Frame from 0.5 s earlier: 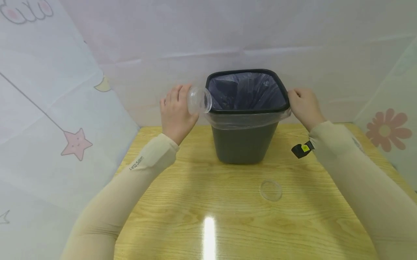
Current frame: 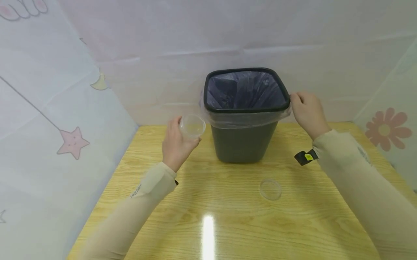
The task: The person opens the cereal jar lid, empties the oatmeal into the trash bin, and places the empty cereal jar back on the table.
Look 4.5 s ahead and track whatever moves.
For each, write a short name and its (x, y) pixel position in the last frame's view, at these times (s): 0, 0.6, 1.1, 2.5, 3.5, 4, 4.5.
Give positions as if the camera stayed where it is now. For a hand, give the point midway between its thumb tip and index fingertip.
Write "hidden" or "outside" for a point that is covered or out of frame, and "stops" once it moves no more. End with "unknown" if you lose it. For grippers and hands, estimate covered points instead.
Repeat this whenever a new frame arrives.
clear plastic cereal jar: (191, 129) (199, 152) (201, 156) (205, 162) (214, 168) (220, 173) (222, 174)
left hand: (195, 128) (204, 152) (206, 155) (212, 161) (223, 168) (228, 172) (231, 174)
right hand: (301, 100) (300, 106) (302, 109) (302, 125) (295, 134) (292, 132) (290, 134)

